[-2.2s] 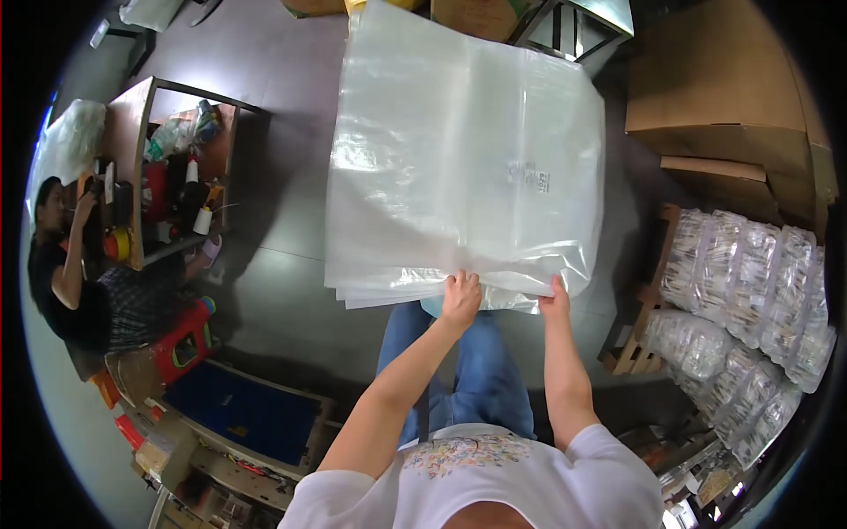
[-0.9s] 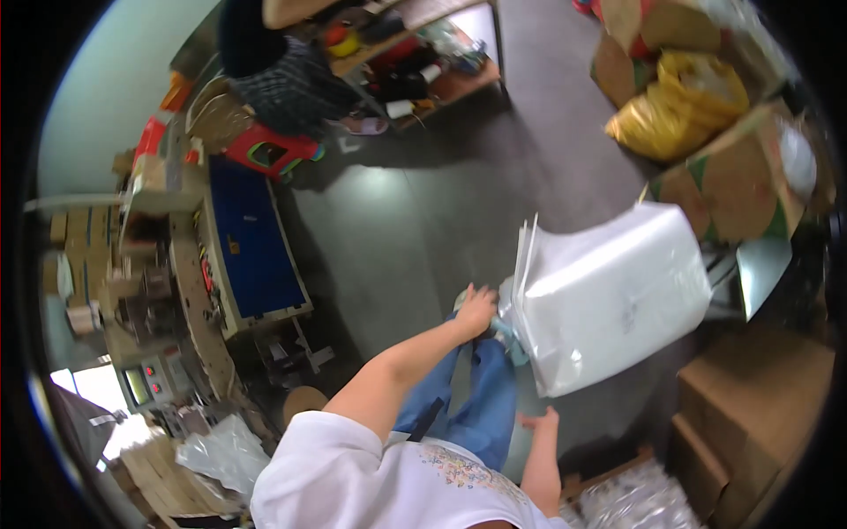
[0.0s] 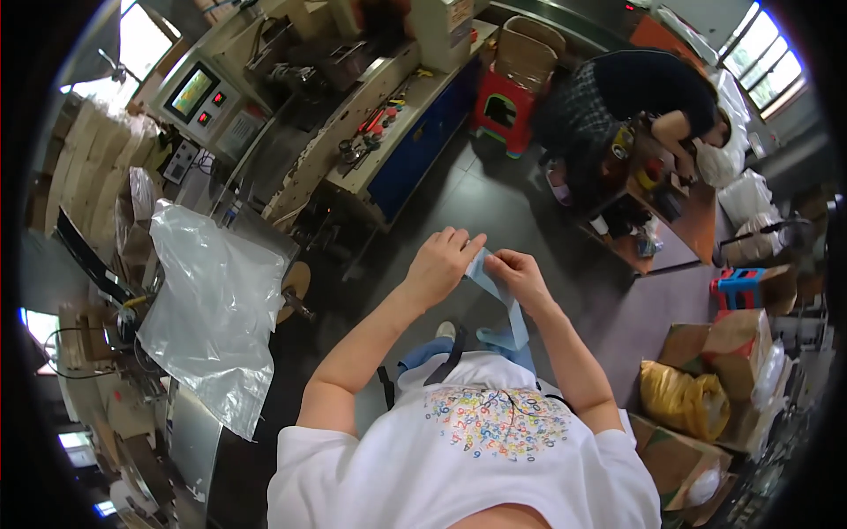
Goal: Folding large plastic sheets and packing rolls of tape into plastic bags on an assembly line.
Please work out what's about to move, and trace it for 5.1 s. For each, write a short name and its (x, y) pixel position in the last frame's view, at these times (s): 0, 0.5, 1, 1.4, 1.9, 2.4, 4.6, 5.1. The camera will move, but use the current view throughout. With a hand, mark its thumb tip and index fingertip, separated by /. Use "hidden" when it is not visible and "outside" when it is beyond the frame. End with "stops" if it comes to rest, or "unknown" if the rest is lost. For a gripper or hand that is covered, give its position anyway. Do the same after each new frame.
long light blue strip: (503, 302) (521, 179) (514, 97) (488, 86) (464, 61) (480, 9) (631, 277) (681, 313)
small light blue scrap: hidden hidden (458, 53) outside outside outside hidden hidden
left hand: (468, 257)/(485, 235) (507, 144)/(511, 129) (452, 53)/(451, 45) outside outside (476, 4)/outside (630, 280)/(633, 282) (681, 318)/(680, 319)
right hand: (488, 260)/(485, 270) (521, 133)/(517, 147) (543, 45)/(535, 52) (473, 61)/(479, 73) (460, 47)/(464, 59) outside/(480, 3) (693, 306)/(688, 312) unknown

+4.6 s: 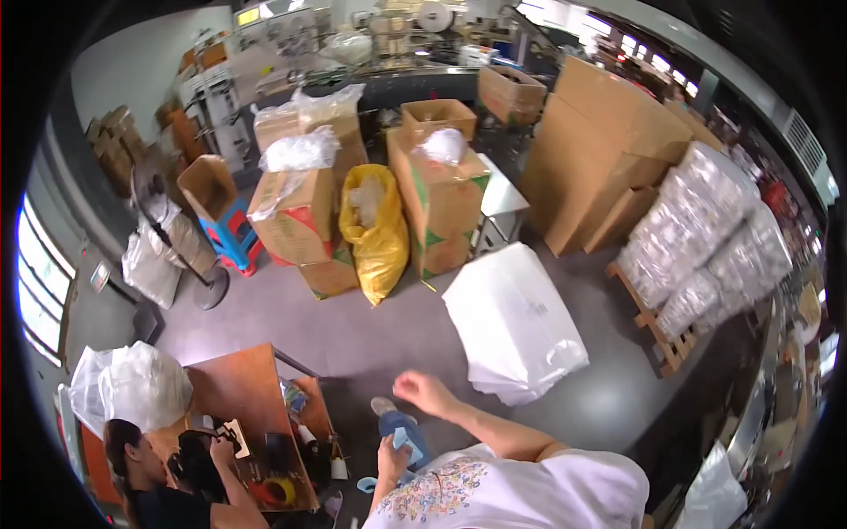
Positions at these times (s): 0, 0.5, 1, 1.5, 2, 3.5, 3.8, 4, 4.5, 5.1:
long light blue strip: (401, 443) (362, 347) (270, 259) (255, 178) (388, 175) hidden hidden hidden hidden hidden
left hand: (408, 444)/(400, 435) (372, 349)/(364, 339) (273, 254)/(274, 255) (247, 171)/(257, 175) (338, 161)/(339, 161) (185, 352)/(188, 353) (169, 319)/(172, 321) (159, 321)/(161, 324) (141, 364)/(144, 364) (133, 275)/(134, 274)
right hand: (399, 391)/(405, 386) (324, 95)/(308, 71) (247, 150)/(238, 136) (268, 194)/(265, 215) (393, 167)/(395, 165) (299, 187)/(308, 175) (247, 253)/(253, 252) (169, 278)/(172, 277) (141, 257)/(143, 258) (153, 247)/(153, 248)

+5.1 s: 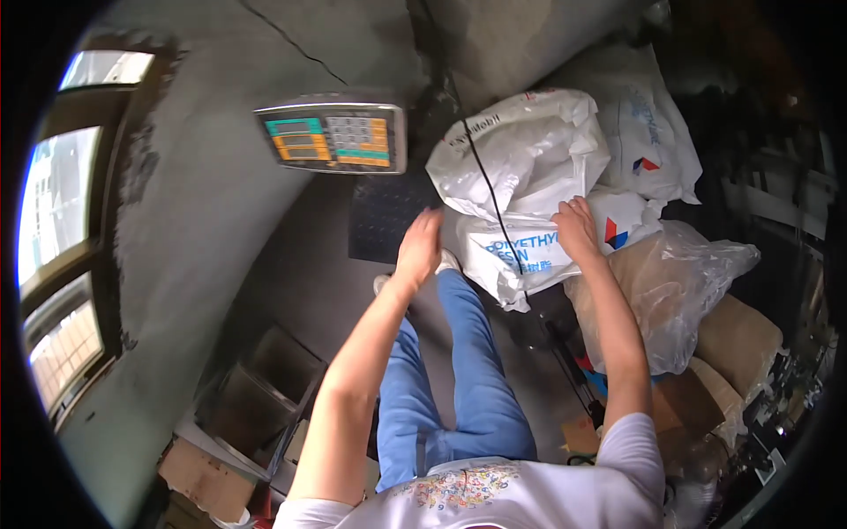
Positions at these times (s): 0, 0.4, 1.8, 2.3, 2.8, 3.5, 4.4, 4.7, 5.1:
white polyethylene resin sack: (543, 247) (558, 246) (535, 227) (547, 236) (571, 239) stops
folded bundle of plastic bags: hidden hidden hidden (695, 305) (378, 261) (167, 328) (202, 341) (249, 355) (266, 357)
left hand: (441, 233)/(443, 215) (502, 213)/(500, 206) (501, 203)/(497, 210) (492, 223)/(480, 205) (288, 357)/(276, 280) (173, 356)/(168, 327) (193, 364)/(184, 342) (215, 361)/(220, 352) (233, 358)/(232, 354)
right hand: (559, 225)/(555, 220) (598, 261)/(602, 259) (533, 307)/(530, 296) (630, 274)/(647, 273) (411, 322)/(400, 232) (174, 349)/(175, 316) (206, 364)/(212, 338) (241, 372)/(254, 343) (260, 390)/(268, 350)

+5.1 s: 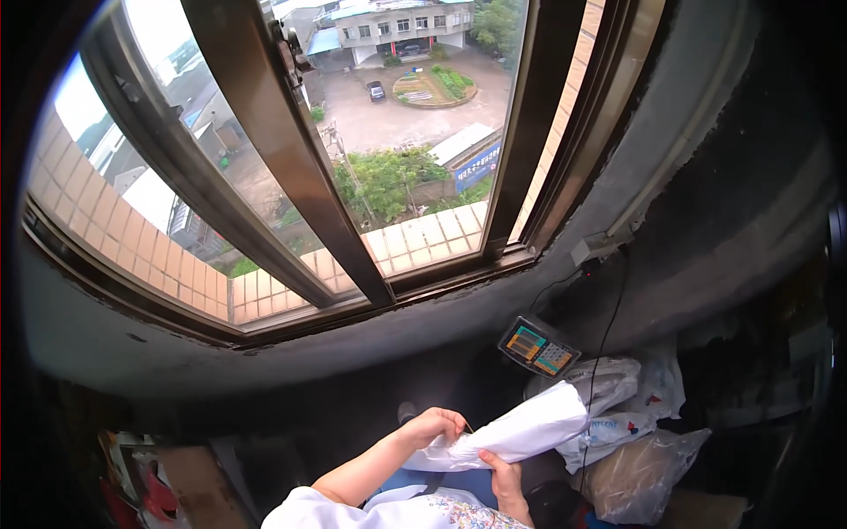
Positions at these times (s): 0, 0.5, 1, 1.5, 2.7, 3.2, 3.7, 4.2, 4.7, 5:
folded bundle of plastic bags: (500, 436) (504, 458) outside outside hidden hidden hidden hidden hidden hidden
rubber band: (467, 426) (497, 524) outside outside hidden hidden hidden hidden hidden hidden
left hand: (453, 434)/(464, 430) (459, 417)/(459, 418) (500, 480)/(498, 474) outside unknown
right hand: (481, 454)/(492, 435) (479, 464)/(500, 450) outside outside unknown

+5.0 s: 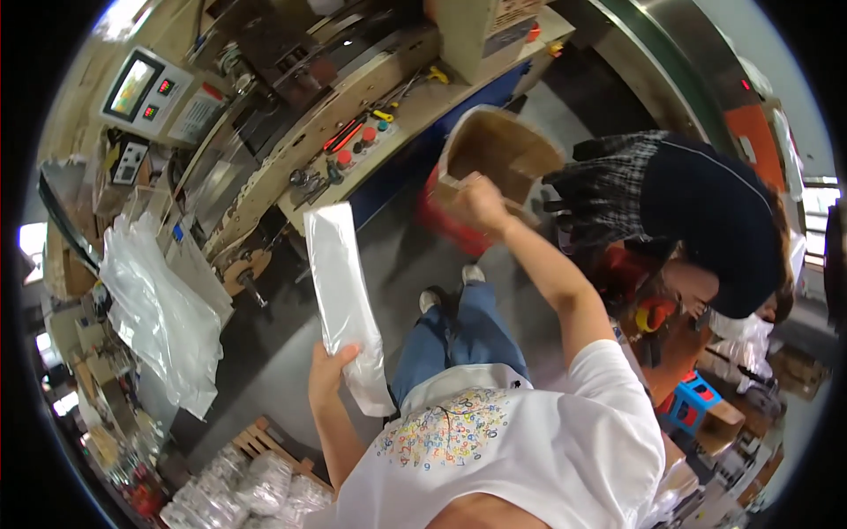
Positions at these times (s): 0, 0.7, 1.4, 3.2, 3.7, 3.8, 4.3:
folded bundle of plastic bags: (345, 307) (524, 170) outside outside outside outside (725, 26)
rubber band: hidden (535, 227) (608, 61) hidden hidden hidden hidden
red stool with cardboard backrest: (483, 179) (476, 242) hidden hidden hidden hidden hidden
left hand: (354, 346)/(349, 329) (528, 216)/(517, 198) outside outside outside outside (715, 19)/(711, 21)
right hand: (456, 209)/(457, 207) (540, 232)/(536, 224) (610, 56)/(608, 59) outside outside outside (738, 29)/(735, 28)

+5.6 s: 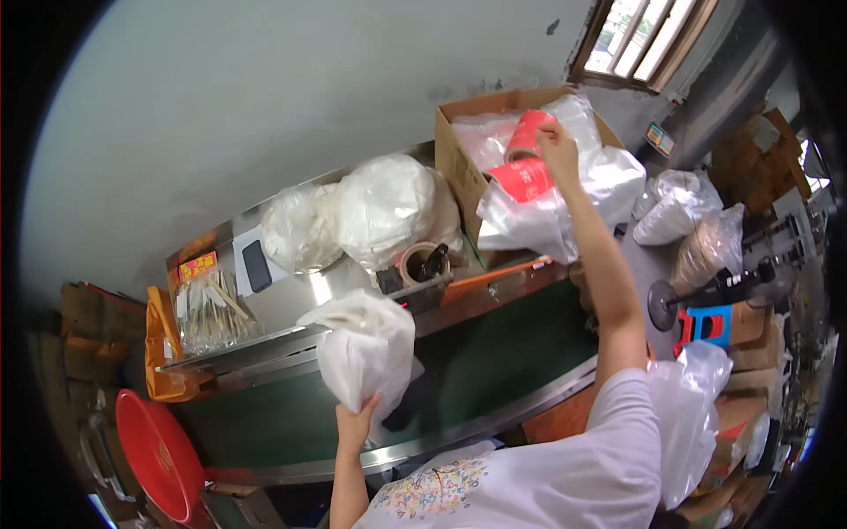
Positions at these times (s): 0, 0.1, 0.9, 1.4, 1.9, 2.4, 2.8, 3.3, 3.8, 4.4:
folded bundle of plastic bags: (367, 354) (362, 358) (355, 361) (365, 357) (362, 356) (365, 358) (370, 354) (403, 353) (431, 359) (426, 363)
red tape roll: (531, 135) (522, 138) (592, 244) (485, 353) (470, 364) (470, 364) (470, 364) (470, 364) hidden hidden
red tape roll: (523, 180) (523, 180) (523, 180) (523, 180) (523, 180) (500, 173) (561, 178) (528, 361) (506, 377) (506, 377)
left hand: (376, 393)/(368, 388) (375, 396)/(368, 394) (372, 392)/(362, 388) (376, 390)/(368, 388) (378, 390)/(369, 387) (378, 391)/(369, 389) (378, 387)/(371, 384) (433, 383)/(422, 373) (478, 378)/(453, 357) (396, 377)/(410, 375)
right hand: (537, 131)/(538, 127) (532, 128)/(542, 121) (626, 264)/(621, 236) (480, 369)/(486, 360) (448, 167)/(461, 161) (505, 148)/(517, 153) (601, 191)/(600, 172) (519, 363)/(529, 346) (468, 332)/(468, 324) (459, 332)/(457, 325)

